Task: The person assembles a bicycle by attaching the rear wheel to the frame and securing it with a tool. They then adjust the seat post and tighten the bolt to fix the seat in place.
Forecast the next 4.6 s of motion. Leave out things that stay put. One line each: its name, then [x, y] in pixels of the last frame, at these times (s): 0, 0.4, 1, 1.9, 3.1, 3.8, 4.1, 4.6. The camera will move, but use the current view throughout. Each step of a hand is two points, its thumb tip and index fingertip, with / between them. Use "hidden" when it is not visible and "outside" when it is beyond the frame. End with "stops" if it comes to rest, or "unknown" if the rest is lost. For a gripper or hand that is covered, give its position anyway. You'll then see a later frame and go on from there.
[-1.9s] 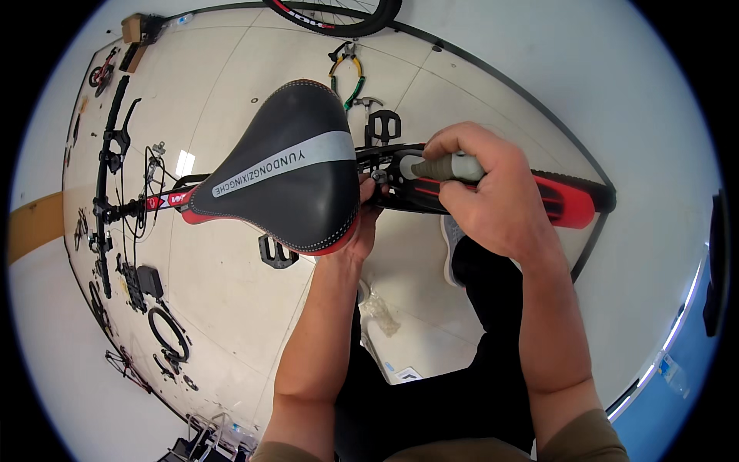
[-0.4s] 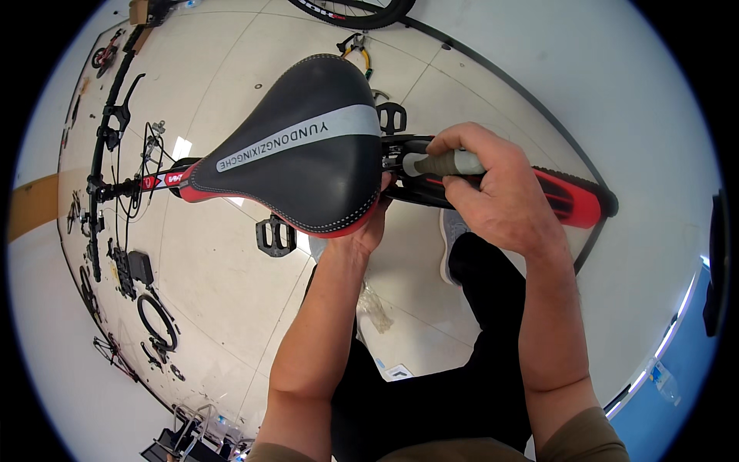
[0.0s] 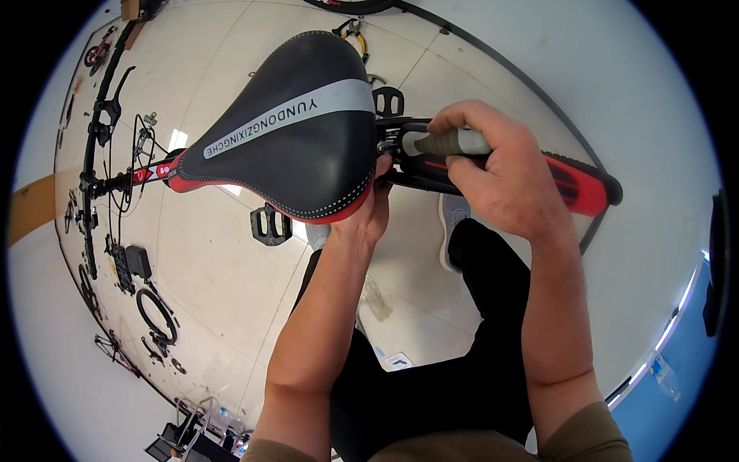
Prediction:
screwdriver with gray and olive handle: [439, 143] [438, 144] [436, 149] [438, 135] [427, 150] [434, 142] [432, 135] [431, 130]
right hand: [461, 157]/[448, 130] [458, 159]/[443, 135] [461, 160]/[442, 136] [445, 146]/[458, 125] [473, 165]/[438, 159] [457, 151]/[455, 125] [446, 146]/[456, 124] [433, 142]/[452, 129]

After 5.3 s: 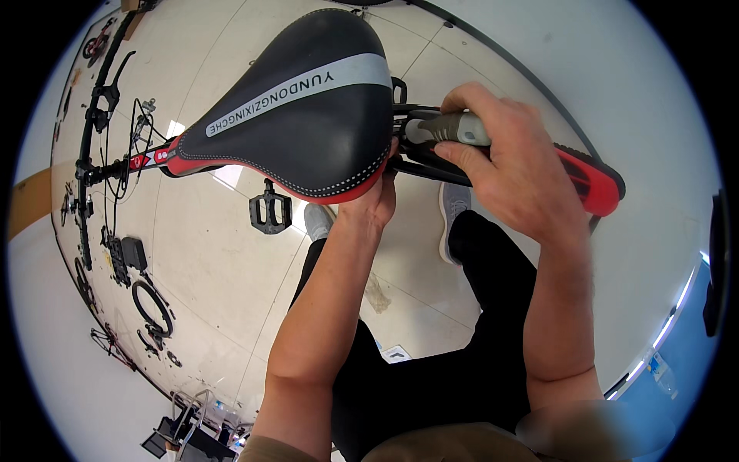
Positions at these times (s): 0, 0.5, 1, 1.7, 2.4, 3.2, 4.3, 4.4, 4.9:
right hand: [452, 140]/[457, 115] [447, 138]/[458, 112] [440, 127]/[462, 112] [442, 132]/[461, 113] [454, 136]/[462, 113] [448, 138]/[453, 115] [449, 141]/[456, 115] [449, 141]/[456, 115] [455, 135]/[468, 109]

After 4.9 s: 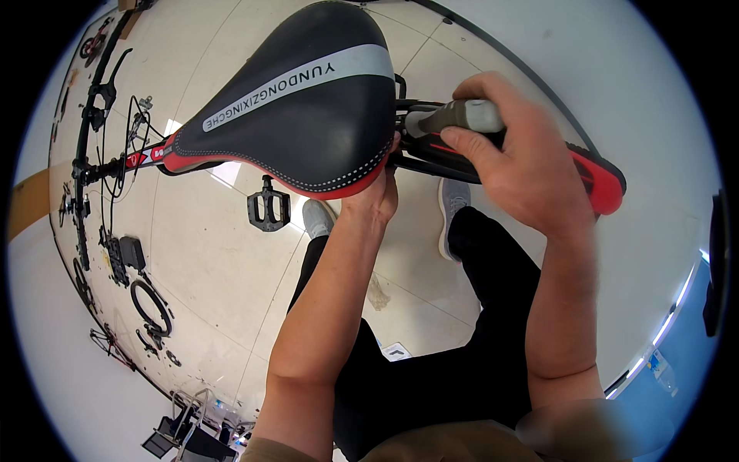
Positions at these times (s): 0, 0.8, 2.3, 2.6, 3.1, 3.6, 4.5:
screwdriver with gray and olive handle: [446, 118] [450, 120] [449, 127] stops
right hand: [458, 129]/[470, 104] [476, 131]/[465, 103] [479, 143]/[463, 115] [483, 138]/[463, 115] [472, 145]/[466, 122] [465, 149]/[465, 126] [470, 145]/[466, 125]

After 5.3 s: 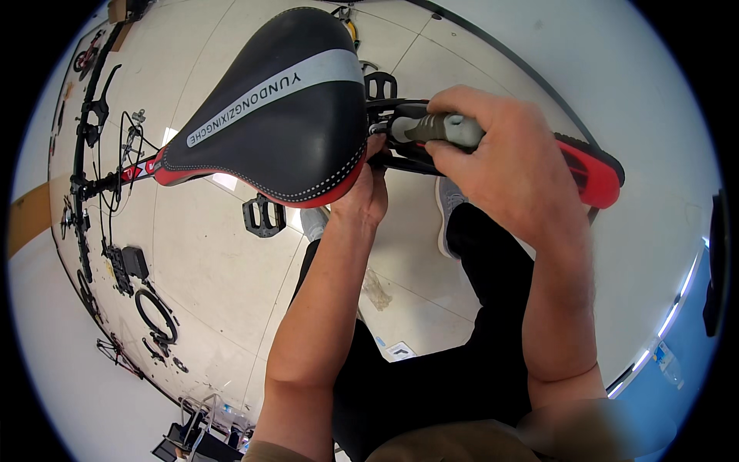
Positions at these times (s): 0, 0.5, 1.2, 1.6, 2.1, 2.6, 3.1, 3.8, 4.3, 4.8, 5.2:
left hand: [378, 135]/[371, 127] [368, 133]/[366, 127] [368, 131]/[365, 127] [373, 138]/[366, 128] [385, 134]/[371, 123] [386, 136]/[373, 122] [384, 135]/[372, 122] [381, 136]/[372, 124] [366, 146]/[368, 123] [367, 146]/[369, 123] [363, 141]/[364, 123]
right hand: [447, 142]/[444, 122] [452, 140]/[446, 117] [443, 139]/[443, 114] [450, 137]/[449, 114] [449, 136]/[450, 115] [451, 137]/[451, 115] [454, 137]/[457, 111] [447, 137]/[448, 116] [443, 127]/[450, 105] [455, 130]/[451, 107] [453, 132]/[452, 108]

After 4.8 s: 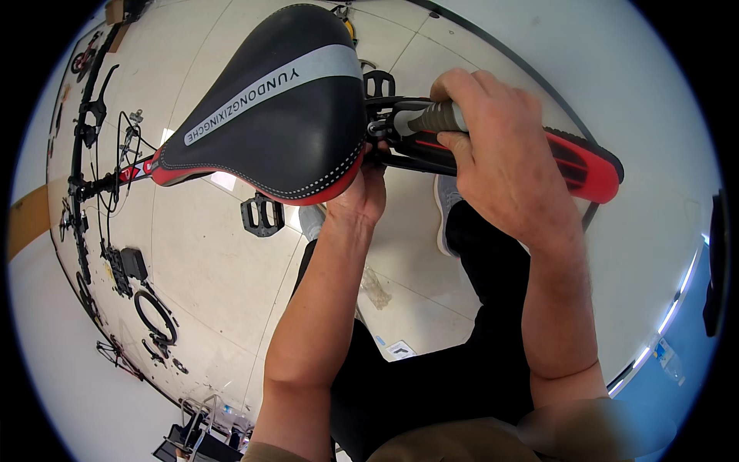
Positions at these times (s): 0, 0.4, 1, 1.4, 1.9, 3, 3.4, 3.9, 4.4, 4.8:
screwdriver with gray and olive handle: [430, 118] [430, 118] [434, 114] [426, 119] [431, 118] [427, 118] [423, 121] [413, 128] [414, 125] [429, 112]
right hand: [455, 127]/[450, 103] [453, 128]/[452, 104] [451, 118]/[456, 112] [436, 128]/[443, 110] [451, 129]/[451, 103] [446, 126]/[442, 102] [443, 133]/[440, 106] [430, 141]/[429, 112] [432, 139]/[429, 114] [450, 123]/[446, 102]

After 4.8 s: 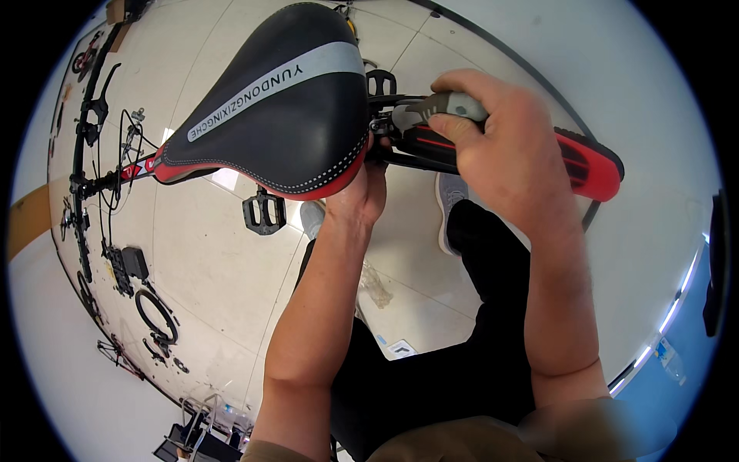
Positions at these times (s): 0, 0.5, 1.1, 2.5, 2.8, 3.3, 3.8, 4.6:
screwdriver with gray and olive handle: [431, 110] [434, 124] [436, 125] [438, 125] [437, 125] [433, 129] [433, 124] [430, 119]
left hand: [362, 133]/[364, 119] [364, 133]/[364, 119] [374, 134]/[369, 118] [384, 130]/[373, 124] [384, 131]/[378, 121] [384, 133]/[376, 123] [375, 136]/[367, 119] [367, 137]/[368, 118]
right hand: [452, 120]/[448, 100] [458, 135]/[454, 115] [463, 137]/[457, 121] [461, 137]/[458, 117] [461, 138]/[458, 121] [455, 140]/[452, 118] [454, 134]/[448, 114] [456, 134]/[453, 104]

